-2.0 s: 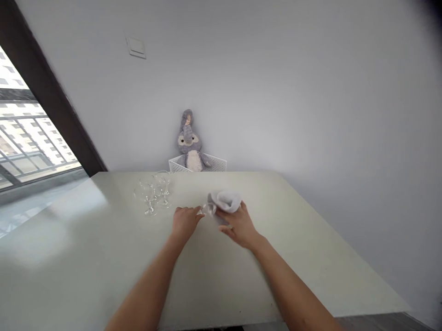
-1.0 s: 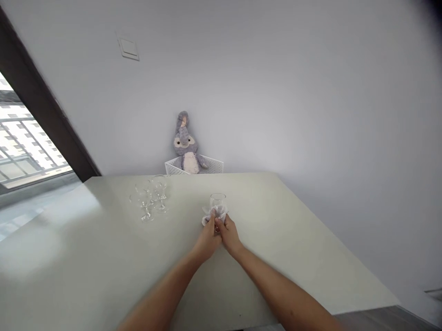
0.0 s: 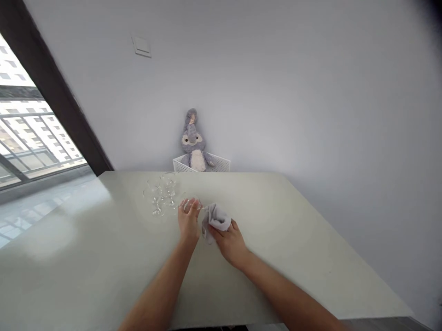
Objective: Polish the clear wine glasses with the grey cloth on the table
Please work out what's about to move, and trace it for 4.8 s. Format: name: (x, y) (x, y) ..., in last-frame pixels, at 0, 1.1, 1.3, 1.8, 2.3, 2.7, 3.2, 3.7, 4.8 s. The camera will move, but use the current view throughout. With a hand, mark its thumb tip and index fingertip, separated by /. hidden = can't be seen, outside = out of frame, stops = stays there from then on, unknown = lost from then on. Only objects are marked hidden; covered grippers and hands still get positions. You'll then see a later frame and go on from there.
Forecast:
grey cloth: (215, 220) (200, 237) (200, 237) (204, 241) (220, 232) (228, 233) (220, 218) (229, 233) (226, 222)
clear wine glass: (193, 207) (254, 184) (261, 182) stops
clear wine glass: (153, 199) (153, 199) (153, 199) (153, 199) (154, 200) (153, 200) (211, 202) (222, 212) (220, 216)
left hand: (195, 202)/(188, 199) (219, 219)/(216, 209) (217, 218)/(214, 209) (174, 209)/(172, 208) (143, 208)/(155, 204) (145, 203)/(152, 206) (212, 202)/(209, 198) (224, 217)/(223, 206) (219, 213)/(222, 209)

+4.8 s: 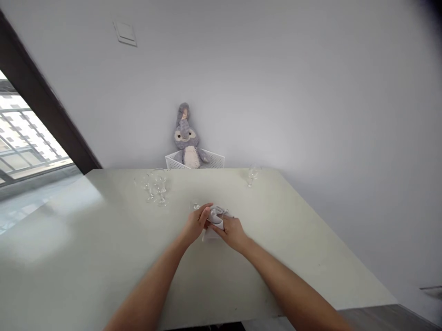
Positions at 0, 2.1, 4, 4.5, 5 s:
grey cloth: (217, 219) (209, 205) (200, 256) (200, 256) (210, 226)
clear wine glass: (209, 213) (199, 201) (258, 185) stops
left hand: (208, 211)/(212, 206) (198, 203)/(197, 197) unknown
right hand: (213, 226)/(213, 226) (211, 211)/(208, 196) (256, 192)/(257, 188) (213, 252)/(206, 249) (210, 235)/(207, 238)

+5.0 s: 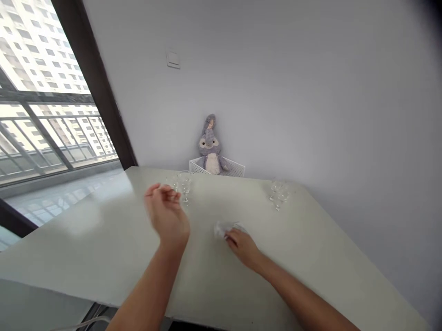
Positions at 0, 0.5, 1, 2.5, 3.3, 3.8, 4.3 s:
grey cloth: (228, 231) (245, 224) (228, 235) (238, 231) (251, 210) (250, 222) (245, 222)
clear wine glass: (185, 189) (186, 186) (223, 213) (230, 224) (228, 209) (246, 222) (251, 210)
right hand: (228, 239)/(225, 241) (255, 217)/(251, 215) (237, 227)/(233, 216) (235, 237)/(234, 237) (247, 224)/(245, 213) (259, 213)/(253, 213) (244, 222)/(241, 217)

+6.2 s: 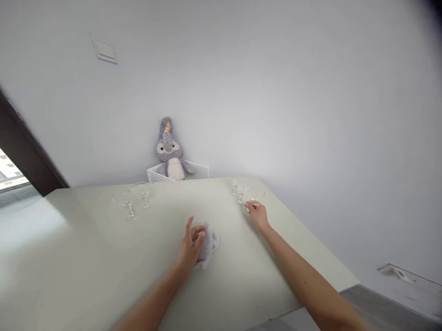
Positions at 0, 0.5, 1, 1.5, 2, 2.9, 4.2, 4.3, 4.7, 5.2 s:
grey cloth: (208, 246) (208, 246) (195, 251) (199, 239) (205, 249) (207, 251) (206, 243) (205, 250) stops
clear wine glass: (128, 205) (128, 205) (128, 205) (125, 205) (188, 226) (202, 230) stops
left hand: (204, 234)/(193, 217) (178, 220)/(174, 216) (132, 219)/(134, 218) (112, 208)/(127, 206) (191, 227)/(187, 217) (201, 242)/(201, 222) (199, 237)/(200, 222) (201, 242)/(201, 223) stops
right hand: (247, 202)/(246, 206) (253, 208)/(254, 206) (197, 277)/(198, 259) (205, 240)/(205, 249) (211, 233)/(203, 227) (209, 232)/(204, 237) (207, 238)/(202, 241) (210, 232)/(203, 237) (210, 232)/(205, 235) (207, 235)/(202, 238)

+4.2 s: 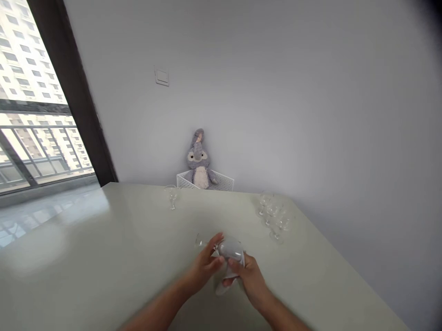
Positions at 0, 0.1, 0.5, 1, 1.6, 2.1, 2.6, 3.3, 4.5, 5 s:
grey cloth: (229, 265) (227, 273) (228, 273) (228, 277) (230, 259) (235, 262) (235, 243) (223, 234) (227, 239) (221, 274)
clear wine glass: (225, 248) (223, 250) (225, 248) (224, 250) (220, 253) (229, 246) (222, 248) (222, 228) (196, 234) (236, 250)
left hand: (222, 256)/(223, 238) (224, 262)/(224, 240) (224, 262)/(224, 239) (225, 263)/(225, 243) (216, 245)/(225, 246) (213, 250)/(216, 246) (211, 249)/(210, 254) (215, 251)/(221, 246) (193, 230)/(191, 225) (239, 275)/(227, 234)
right hand: (230, 260)/(224, 261) (234, 253)/(226, 257) (234, 253)/(228, 255) (231, 257)/(225, 257) (222, 273)/(220, 273) (233, 254)/(227, 254) (225, 260)/(219, 246) (219, 237)/(218, 231) (228, 242)/(225, 247) (245, 251)/(239, 249)

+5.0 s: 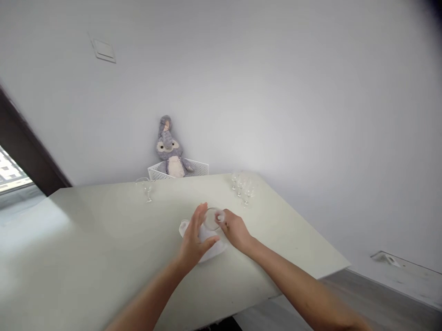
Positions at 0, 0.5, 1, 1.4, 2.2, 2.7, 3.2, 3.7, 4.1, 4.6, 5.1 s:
grey cloth: (206, 243) (206, 243) (206, 243) (200, 238) (229, 212) (199, 222) (204, 218) (203, 221) (203, 229) (209, 229) (212, 203)
clear wine glass: (213, 219) (258, 199) (254, 198) stops
clear wine glass: (147, 190) (147, 190) (145, 192) (147, 188) (183, 198) (186, 206) (194, 212) (197, 210) (197, 210) (203, 212) (190, 204)
left hand: (216, 236)/(204, 208) (167, 212)/(164, 210) (139, 199)/(147, 199) (135, 193)/(146, 189) (179, 199)/(178, 197) (188, 208)/(185, 203) (196, 211)/(193, 209) (197, 213)/(198, 205) (199, 216)/(200, 205) (198, 222)/(194, 213) (181, 214)/(180, 216)
right hand: (220, 219)/(216, 219) (252, 206)/(252, 206) (251, 223)/(250, 224) (195, 265)/(184, 260) (229, 201)/(228, 198) (203, 208)/(202, 208) (202, 219)/(200, 212) (201, 223)/(196, 215) (206, 215)/(200, 220) (210, 215)/(205, 221) (213, 212)/(207, 203)

